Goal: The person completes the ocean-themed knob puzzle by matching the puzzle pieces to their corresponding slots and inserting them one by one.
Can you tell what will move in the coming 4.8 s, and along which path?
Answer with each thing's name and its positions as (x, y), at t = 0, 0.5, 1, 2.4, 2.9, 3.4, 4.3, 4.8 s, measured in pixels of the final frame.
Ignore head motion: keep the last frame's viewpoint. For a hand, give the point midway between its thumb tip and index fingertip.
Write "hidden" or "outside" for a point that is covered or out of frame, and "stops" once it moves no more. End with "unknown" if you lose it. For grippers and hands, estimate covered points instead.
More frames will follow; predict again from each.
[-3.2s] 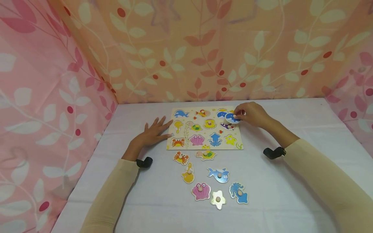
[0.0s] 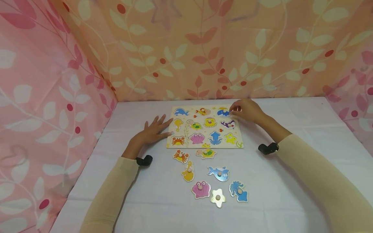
blue squid puzzle piece: (238, 191) (238, 191) (238, 191) (239, 190) (242, 169) (239, 163) (238, 160) (236, 158)
right hand: (230, 113) (237, 125) (239, 154) (239, 194) (243, 172) (239, 166) (238, 163) (236, 161)

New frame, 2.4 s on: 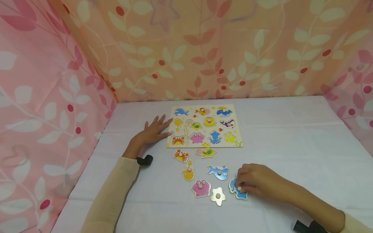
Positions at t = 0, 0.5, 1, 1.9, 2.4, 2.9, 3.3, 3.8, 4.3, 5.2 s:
blue squid puzzle piece: (239, 188) (242, 168) (239, 162) (238, 159) (236, 157) (236, 158) (236, 159) (235, 155) (229, 147) (218, 138)
right hand: (238, 192) (243, 171) (239, 165) (237, 162) (235, 160) (235, 159) (235, 160) (234, 157) (229, 148) (218, 138)

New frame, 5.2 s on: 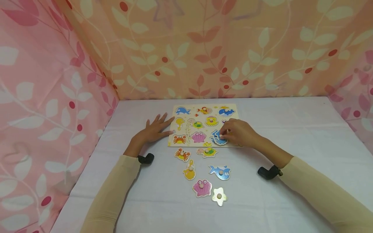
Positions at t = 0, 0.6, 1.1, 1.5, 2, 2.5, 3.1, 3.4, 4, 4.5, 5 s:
blue dolphin puzzle piece: (220, 172) (220, 172) (220, 172) (220, 172) (220, 172) (220, 172) (220, 172) (220, 172) (220, 172) (224, 170) (226, 165)
right hand: (220, 138) (217, 137) (216, 137) (215, 137) (215, 137) (218, 145) (217, 166) (218, 172) (220, 176) (222, 173) (224, 167)

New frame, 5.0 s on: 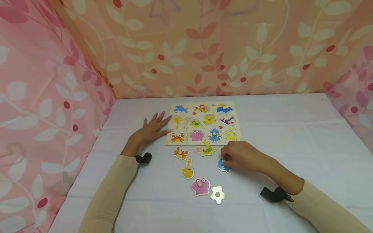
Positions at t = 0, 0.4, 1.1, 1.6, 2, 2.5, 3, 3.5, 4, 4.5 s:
blue dolphin puzzle piece: (224, 164) (225, 164) (223, 164) (223, 164) (223, 164) (222, 161) (222, 146) (217, 133) (211, 121) (197, 114)
right hand: (223, 166) (222, 165) (222, 165) (222, 166) (222, 166) (222, 162) (222, 147) (217, 133) (209, 122) (195, 114)

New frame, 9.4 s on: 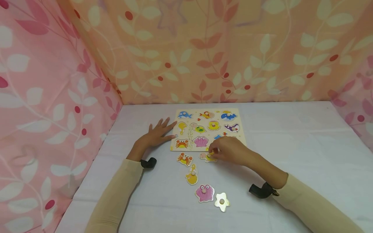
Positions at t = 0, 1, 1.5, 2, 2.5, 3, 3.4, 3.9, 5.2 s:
green and yellow turtle puzzle piece: (210, 157) (210, 157) (210, 157) (209, 156) (208, 153) (210, 145) (209, 137) (203, 131) (199, 128)
right hand: (210, 158) (207, 158) (208, 160) (208, 158) (207, 154) (208, 146) (206, 138) (200, 131) (196, 128)

